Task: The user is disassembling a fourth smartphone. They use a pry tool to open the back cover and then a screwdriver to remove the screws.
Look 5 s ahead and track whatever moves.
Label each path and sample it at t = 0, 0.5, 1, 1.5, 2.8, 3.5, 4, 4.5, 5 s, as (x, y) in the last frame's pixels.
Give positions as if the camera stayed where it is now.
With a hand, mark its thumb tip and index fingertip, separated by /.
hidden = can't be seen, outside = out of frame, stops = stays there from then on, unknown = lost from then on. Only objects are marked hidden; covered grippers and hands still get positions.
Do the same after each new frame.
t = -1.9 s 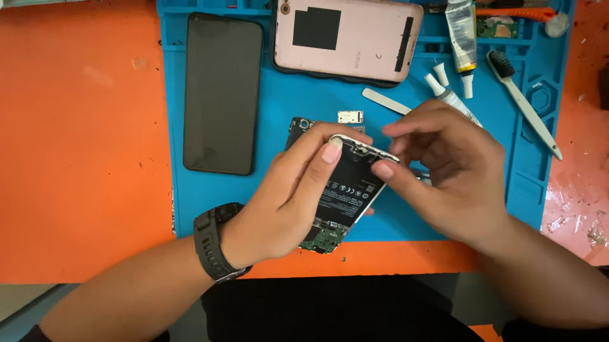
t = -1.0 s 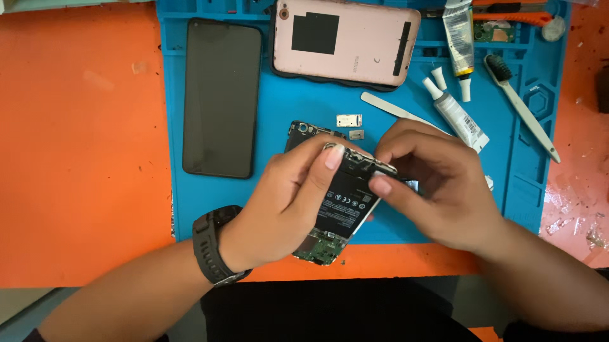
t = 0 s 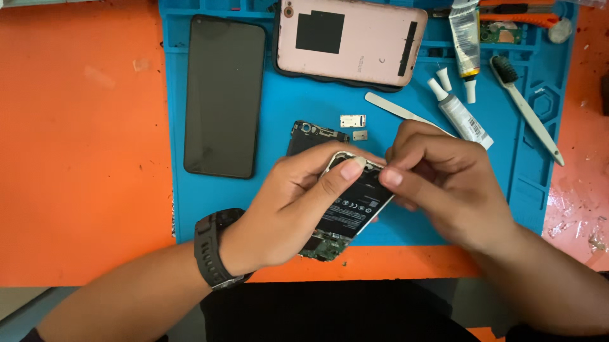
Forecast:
opened smartphone with exposed battery: (346, 207) (349, 198) (373, 205) (376, 208) (368, 202) (362, 206) (366, 206) (358, 214) (350, 215)
left hand: (355, 167)/(387, 168) (348, 168)/(362, 159) (380, 228)/(392, 208) (380, 227)/(392, 207) (379, 221)/(389, 197) (346, 178)/(351, 192) (350, 182)/(349, 196) (359, 184)/(344, 202) (353, 177)/(338, 198)
right hand: (385, 173)/(389, 184) (392, 174)/(386, 166) (407, 201)/(389, 180) (407, 209)/(392, 190) (411, 182)/(392, 177) (417, 184)/(395, 181) (411, 190)/(391, 182) (380, 212)/(376, 202) (411, 186)/(375, 174)

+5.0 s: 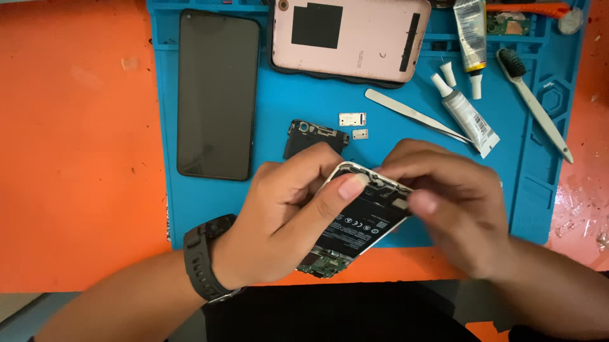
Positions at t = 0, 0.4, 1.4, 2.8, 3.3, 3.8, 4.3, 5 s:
opened smartphone with exposed battery: (350, 221) (344, 213) (336, 207) (318, 217) (315, 215) (313, 213) (321, 226) (321, 226)
metal screwdriver with blue cap: hidden hidden hidden (511, 109) (491, 95) (488, 93) (465, 123) (457, 164)
left hand: (353, 184)/(337, 204) (346, 169)/(332, 194) (360, 175)/(350, 194) (366, 256)/(366, 199) (361, 281)/(368, 225) (361, 302)/(369, 240) (377, 212)/(361, 191) (370, 189)/(371, 179)
right hand: (414, 191)/(377, 177) (411, 188)/(389, 201) (375, 183)/(368, 196) (486, 110)/(488, 93) (477, 101)/(577, 57) (473, 101)/(567, 58) (448, 126)/(551, 92) (431, 161)/(546, 153)

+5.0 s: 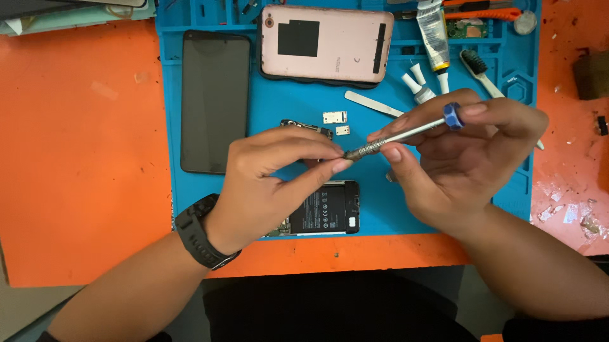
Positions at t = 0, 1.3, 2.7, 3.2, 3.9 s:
metal screwdriver with blue cap: (404, 135) (424, 151) (423, 151) (404, 181) (382, 190)
left hand: (343, 168)/(343, 159) (344, 175)/(341, 166) (354, 197)/(342, 147) (331, 247)/(344, 201) (331, 254)/(345, 202)
right hand: (391, 139)/(465, 117) (415, 150)/(499, 142) (480, 140)/(380, 154) (381, 190)/(448, 168) (369, 200)/(409, 187)

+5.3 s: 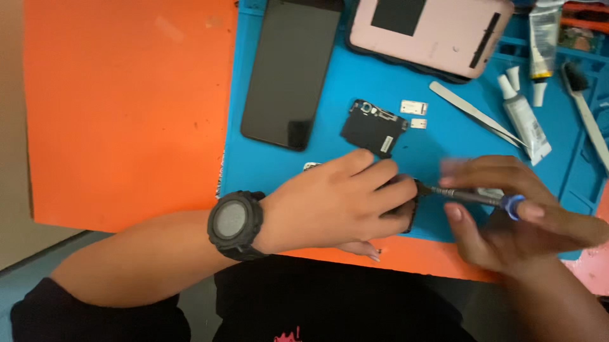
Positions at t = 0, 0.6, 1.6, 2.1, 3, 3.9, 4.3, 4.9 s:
opened smartphone with exposed battery: (357, 198) (357, 198) (379, 195) (379, 195) (379, 195) (369, 196) (364, 197) (363, 198)
metal screwdriver with blue cap: (468, 197) (457, 210) (494, 182) (523, 197) (520, 242) (516, 223) (499, 198) (482, 203)
left hand: (374, 256)/(402, 199) (378, 256)/(404, 201) (425, 206)/(421, 194) (427, 195)/(432, 187) (425, 203)/(433, 198) (406, 235)/(406, 193) (398, 231)/(405, 188) (395, 236)/(403, 187)
right hand: (447, 198)/(518, 209) (424, 209)/(502, 225) (440, 197)/(573, 172) (482, 186)/outside (484, 244)/(510, 225) (565, 226)/(477, 208) (466, 199)/(565, 198) (450, 209)/(543, 217)

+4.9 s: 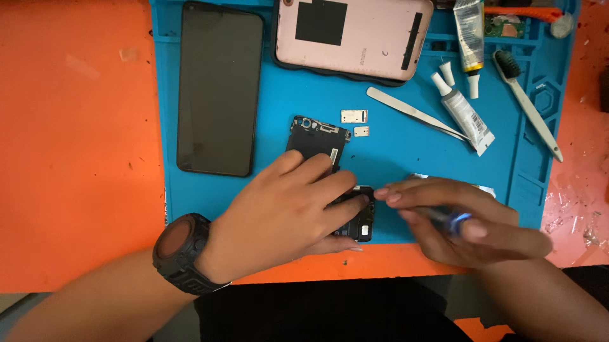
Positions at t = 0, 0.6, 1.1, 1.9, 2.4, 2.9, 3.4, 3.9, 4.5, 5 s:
metal screwdriver with blue cap: (424, 210) (425, 199) (423, 198) (445, 233) (477, 248) (466, 251) (442, 232) (418, 240) (425, 228) (432, 217)
left hand: (356, 247)/(357, 196) (356, 251)/(358, 196) (362, 246)/(358, 197) (371, 236)/(373, 230) (366, 234)/(373, 227) (364, 233)/(369, 221) (356, 257)/(352, 217) (350, 268)/(361, 223) (348, 280)/(370, 220) (360, 267)/(354, 228)
right hand: (400, 216)/(474, 225) (418, 211)/(488, 215) (398, 211)/(472, 204) (401, 225)/(521, 257) (445, 240)/(579, 262) (429, 233)/(546, 250) (497, 242)/(416, 218) (415, 248)/(467, 272) (405, 228)/(480, 250) (402, 217)/(489, 213)

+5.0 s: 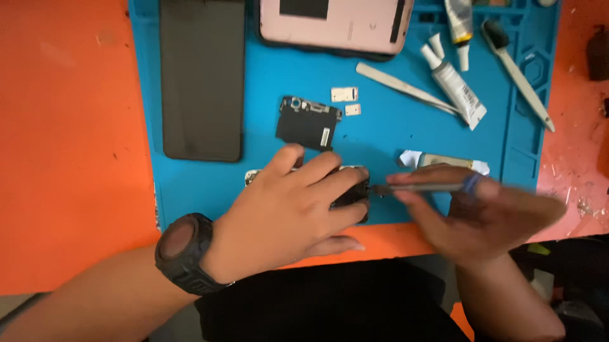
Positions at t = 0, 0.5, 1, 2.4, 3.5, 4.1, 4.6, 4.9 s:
metal screwdriver with blue cap: (425, 187) (436, 192) (434, 197) (454, 201) (499, 225) (470, 221) (473, 223) (474, 233)
left hand: (356, 246)/(348, 207) (365, 209)/(364, 199) (371, 210)/(371, 199) (373, 219)/(384, 212) (368, 215)/(371, 201) (369, 212)/(373, 204) (364, 212)/(373, 204) (358, 248)/(365, 205)
right hand: (396, 192)/(484, 175) (403, 194)/(505, 199) (393, 197)/(508, 196) (411, 203)/(533, 207) (447, 213)/outside (434, 212)/(570, 245) (417, 210)/(582, 249) (426, 222)/(594, 254)

